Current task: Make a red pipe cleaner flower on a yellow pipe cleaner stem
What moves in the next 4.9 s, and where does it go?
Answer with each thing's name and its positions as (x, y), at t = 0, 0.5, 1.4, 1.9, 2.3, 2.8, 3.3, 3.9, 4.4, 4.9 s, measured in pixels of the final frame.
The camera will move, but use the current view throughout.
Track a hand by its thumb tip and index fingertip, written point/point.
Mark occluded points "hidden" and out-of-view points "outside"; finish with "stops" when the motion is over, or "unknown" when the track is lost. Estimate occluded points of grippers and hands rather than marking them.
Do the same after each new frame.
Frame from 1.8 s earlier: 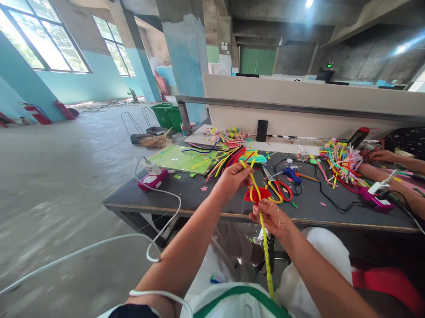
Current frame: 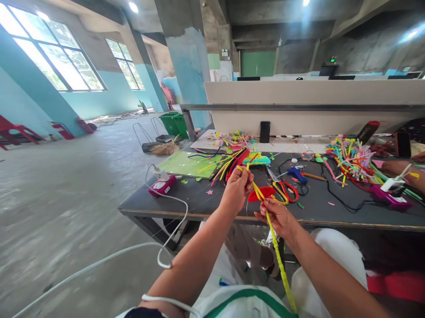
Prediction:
red pipe cleaner flower with yellow stem: (261, 196) (259, 196) (269, 195) (269, 196) (272, 193) (275, 190) (273, 191) (270, 193) (270, 192) (275, 190)
left hand: (251, 170)/(250, 173) (249, 166)/(246, 172) (270, 199)/(271, 196) (271, 201)/(270, 200) (272, 193)/(272, 195) (273, 190)/(274, 197) (269, 193)/(271, 196) (265, 196)/(267, 199) (265, 194)/(267, 198) (269, 198)/(267, 191)
right hand: (265, 202)/(265, 204) (264, 202)/(264, 205) (270, 200)/(269, 202) (269, 202)/(268, 205) (271, 197)/(272, 198) (275, 195)/(276, 196) (274, 195)/(274, 197) (268, 199)/(268, 196) (270, 197)/(269, 202) (275, 194)/(271, 198)

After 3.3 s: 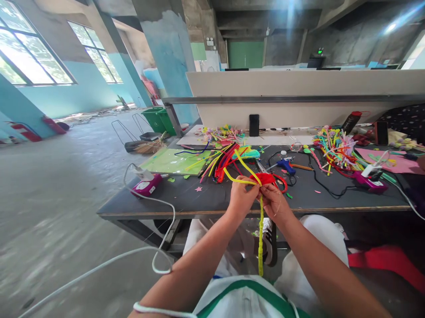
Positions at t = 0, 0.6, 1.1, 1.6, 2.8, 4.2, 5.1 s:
red pipe cleaner flower with yellow stem: (261, 184) (258, 186) (258, 185) (262, 183) (253, 188) (250, 188) (248, 190)
left hand: (257, 186)/(259, 189) (254, 190)/(256, 192) (253, 187)/(255, 191) (256, 191)/(255, 184) (253, 192)/(253, 192) (234, 191)/(235, 190) (232, 192)/(231, 193)
right hand: (261, 188)/(262, 190) (256, 192)/(256, 189) (258, 189)/(257, 195) (263, 186)/(259, 190) (254, 195)/(251, 198) (264, 189)/(266, 187) (263, 190)/(265, 189)

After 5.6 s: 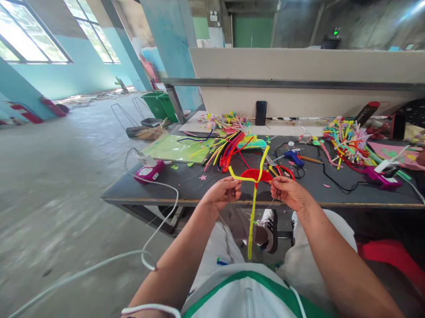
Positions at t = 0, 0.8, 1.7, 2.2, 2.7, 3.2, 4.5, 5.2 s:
red pipe cleaner flower with yellow stem: (257, 181) (255, 178) (260, 165) (256, 167) (253, 170) (237, 188) (240, 169) (236, 175)
left hand: (240, 183)/(239, 183) (240, 181)/(239, 181) (245, 185)/(246, 176) (242, 179)/(240, 178) (237, 179)/(239, 172) (248, 178)/(249, 178) (241, 178)/(240, 173) (238, 181)/(236, 177)
right hand: (273, 183)/(274, 182) (273, 179)/(266, 178) (263, 188)/(263, 174) (260, 191)/(259, 178) (258, 194)/(256, 181) (251, 208)/(245, 196) (249, 199)/(246, 192) (258, 182)/(257, 171)

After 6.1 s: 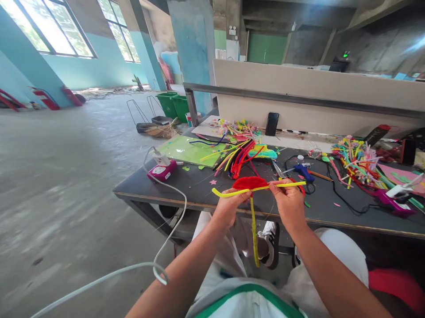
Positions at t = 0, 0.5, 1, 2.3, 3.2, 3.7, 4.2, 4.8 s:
right hand: (270, 183)/(271, 185) (272, 183)/(278, 176) (272, 185)/(270, 188) (273, 197)/(270, 181) (267, 192)/(269, 181) (266, 189)/(265, 186) (267, 191)/(266, 185) (281, 186)/(275, 190)

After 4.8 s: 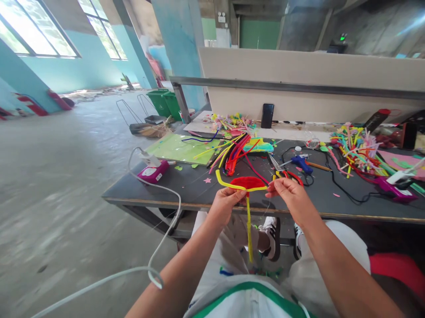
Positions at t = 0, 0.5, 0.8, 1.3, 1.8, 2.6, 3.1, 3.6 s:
red pipe cleaner flower with yellow stem: (248, 186) (248, 188) (248, 189) (249, 192) (251, 191) (252, 192) (265, 194) (272, 192)
left hand: (246, 192)/(247, 193) (248, 193)/(247, 188) (248, 195)/(247, 189) (250, 200)/(250, 192) (249, 200)/(250, 193) (251, 200)/(250, 194) (265, 203)/(266, 196) (264, 203)/(261, 186)
right hand: (276, 181)/(271, 186) (266, 189)/(267, 192) (265, 191)/(267, 192) (264, 190)/(265, 192) (267, 188)/(266, 193) (262, 193)/(263, 194) (265, 200)/(263, 196) (273, 196)/(270, 195)

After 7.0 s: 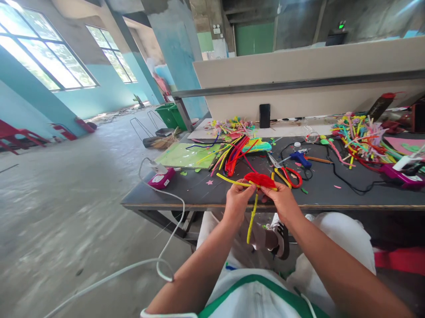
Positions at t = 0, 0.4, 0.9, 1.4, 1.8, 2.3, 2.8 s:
right hand: (261, 187)/(258, 183) (267, 181)/(264, 174) (258, 183)/(256, 184) (259, 180)/(260, 181) (268, 179)/(269, 170) (254, 190)/(255, 186) (256, 187)/(257, 188)

